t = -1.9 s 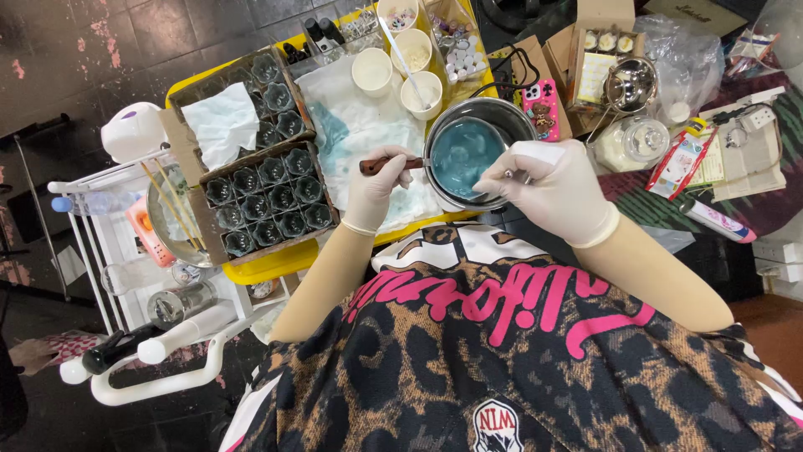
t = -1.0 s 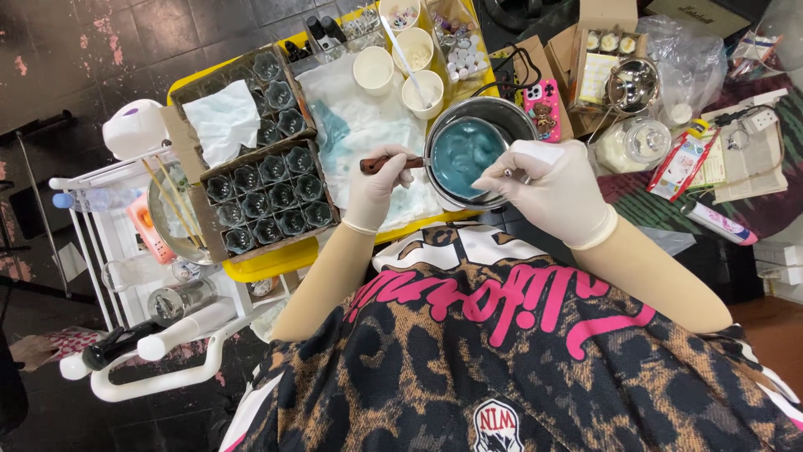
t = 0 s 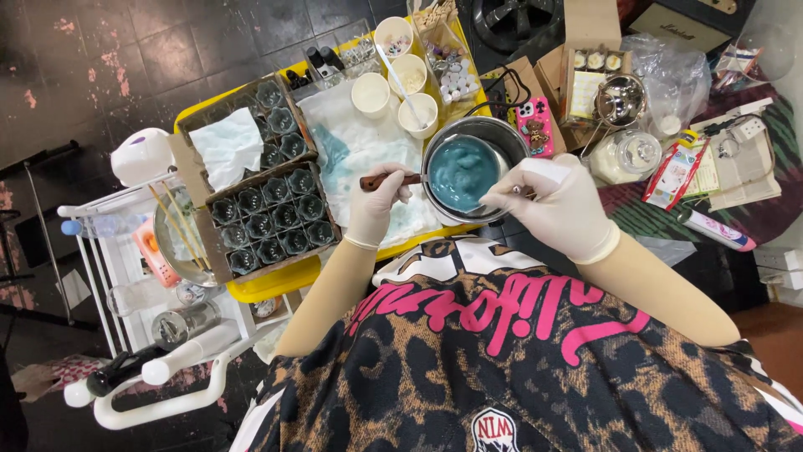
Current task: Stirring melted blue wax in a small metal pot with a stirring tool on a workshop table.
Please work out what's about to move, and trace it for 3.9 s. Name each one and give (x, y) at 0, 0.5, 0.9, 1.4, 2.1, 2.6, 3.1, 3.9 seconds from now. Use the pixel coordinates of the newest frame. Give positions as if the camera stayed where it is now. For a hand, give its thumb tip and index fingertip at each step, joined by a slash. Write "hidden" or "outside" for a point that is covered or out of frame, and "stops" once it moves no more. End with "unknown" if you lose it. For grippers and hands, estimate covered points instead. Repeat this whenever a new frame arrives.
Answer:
small metal pot with wooden handle: (463, 173) (468, 173) (471, 174) (479, 175) (498, 177) (502, 174) (491, 179) (477, 181)
thin metal stirring tool: (507, 192) (491, 182) (513, 185) (505, 202) (540, 213) (529, 179) (539, 196) (517, 176)
left hand: (398, 175)/(406, 173) (405, 175)/(413, 174) (408, 173)/(416, 173) (415, 175)/(423, 175) (432, 176)/(441, 177) (438, 174)/(447, 174) (426, 179)/(433, 180) (412, 180)/(421, 179)
right hand: (485, 200)/(502, 196) (472, 187)/(483, 176) (497, 188)/(513, 188) (491, 206)/(496, 200) (520, 217)/(536, 213) (506, 181)/(516, 177) (521, 204)/(531, 197) (498, 185)/(518, 177)

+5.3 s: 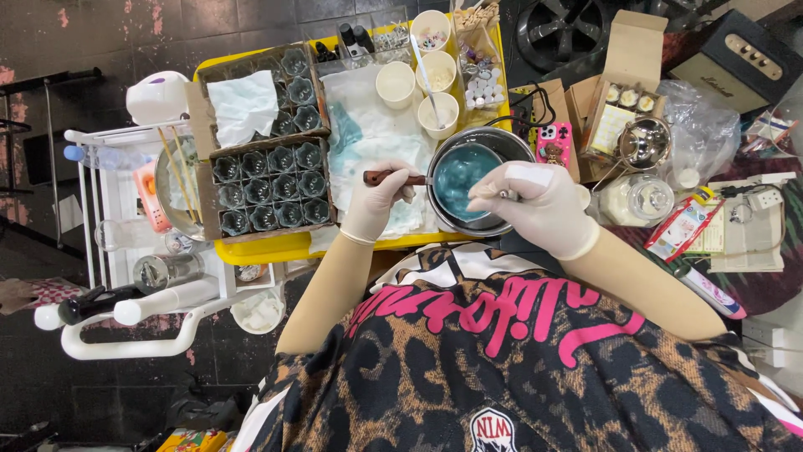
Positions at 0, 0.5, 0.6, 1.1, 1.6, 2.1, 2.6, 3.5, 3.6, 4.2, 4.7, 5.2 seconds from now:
thin metal stirring tool: (494, 193) (503, 175) (513, 178) (489, 181) (504, 168) (492, 168) (498, 144) (492, 156) (494, 158) (486, 167) (501, 169) (481, 175)
right hand: (477, 203)/(483, 195) (485, 182)/(501, 174) (495, 185)/(508, 176) (480, 190)/(471, 187) (501, 172)/(494, 168) (486, 175)/(469, 175) (500, 147)/(482, 138) (486, 156)/(478, 153) (488, 159)/(485, 152) (474, 174)/(473, 170) (492, 170)/(496, 164) (470, 184)/(455, 182)

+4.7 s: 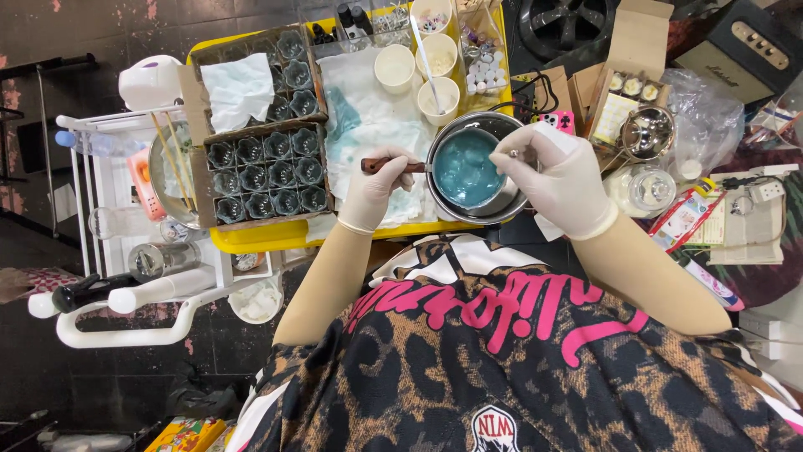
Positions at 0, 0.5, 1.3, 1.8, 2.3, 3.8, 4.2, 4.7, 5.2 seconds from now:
thin metal stirring tool: (508, 161) (487, 166) (500, 164) (511, 152) (500, 159) (492, 170) (492, 165) (496, 156) (494, 167)
right hand: (498, 161)/(503, 155) (476, 176)/(461, 174) (491, 177)/(475, 170) (496, 155)/(486, 146) (485, 165)/(477, 153) (480, 174)/(474, 163) (476, 172)/(465, 165) (481, 160)/(474, 143) (479, 181)/(465, 171)

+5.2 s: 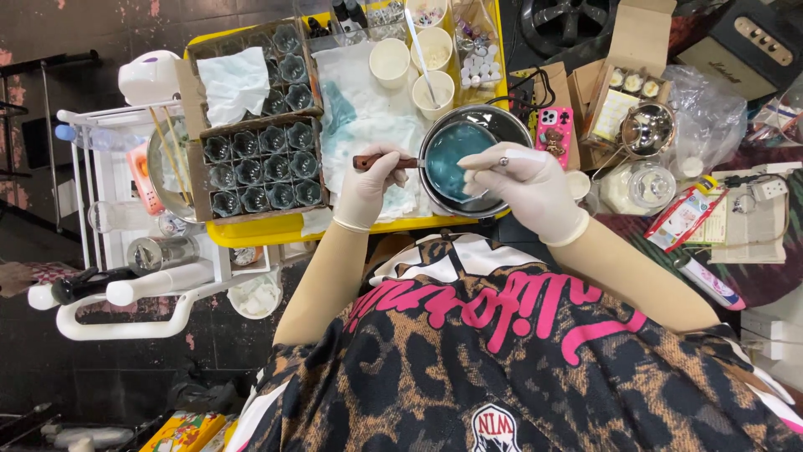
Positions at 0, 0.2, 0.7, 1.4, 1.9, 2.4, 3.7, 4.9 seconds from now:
small metal pot with wooden handle: (460, 163) (461, 161) (469, 165) (487, 160) (489, 159) (491, 162) (484, 152) (483, 151)
thin metal stirring tool: (496, 163) (490, 165) (501, 163) (512, 165) (570, 137) (560, 138) (543, 144) (518, 164)
left hand: (393, 155)/(402, 157) (394, 156)/(403, 156) (404, 158)/(412, 159) (424, 153)/(431, 157) (422, 151)/(431, 154) (425, 154)/(435, 157) (415, 151)/(427, 151) (418, 151)/(429, 150)
right hand: (480, 178)/(466, 167) (478, 169)/(464, 167) (501, 170)/(488, 153) (499, 169)/(486, 166) (557, 136)/(543, 129) (550, 135)/(534, 133) (534, 141)/(522, 136) (508, 169)/(497, 163)

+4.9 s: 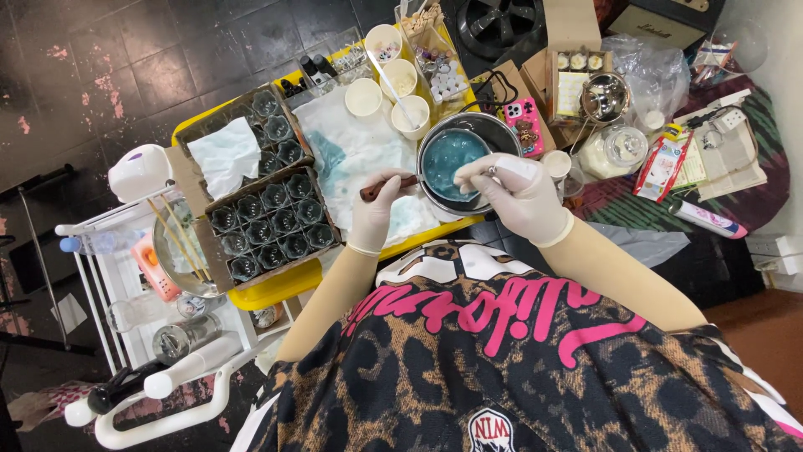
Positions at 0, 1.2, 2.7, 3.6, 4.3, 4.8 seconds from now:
thin metal stirring tool: (484, 172) (480, 182) (471, 163) (469, 187) (490, 166) (482, 158)
right hand: (477, 178)/(465, 175) (475, 189)/(463, 185) (458, 167)/(446, 166) (460, 195)/(449, 194) (484, 172)/(475, 167) (471, 163)/(460, 163)

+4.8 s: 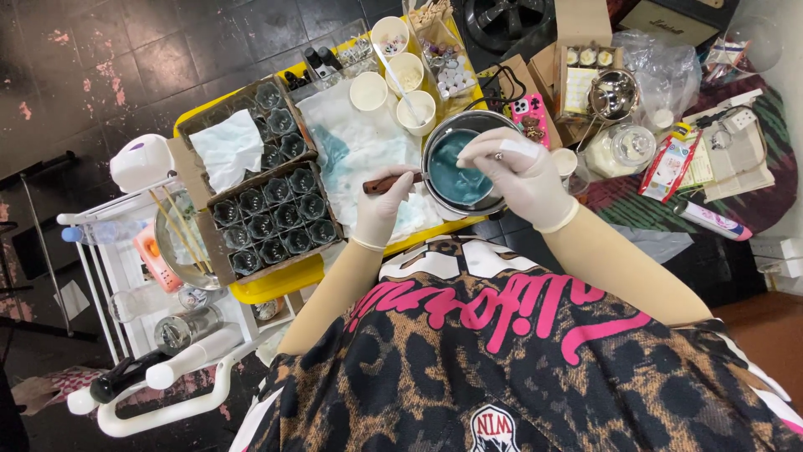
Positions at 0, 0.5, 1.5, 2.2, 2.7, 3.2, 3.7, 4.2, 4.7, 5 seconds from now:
thin metal stirring tool: (489, 156) (495, 168) (501, 164) (493, 148) (477, 165) (482, 156) (479, 175) (483, 154) (474, 170) (477, 157)
right hand: (478, 160)/(467, 160) (485, 177)/(478, 172) (490, 171)/(479, 164) (494, 153)/(481, 137) (460, 181)/(451, 174) (479, 162)/(472, 152) (465, 188)/(453, 180) (483, 166)/(476, 149) (464, 182)/(452, 174) (475, 162)/(465, 150)

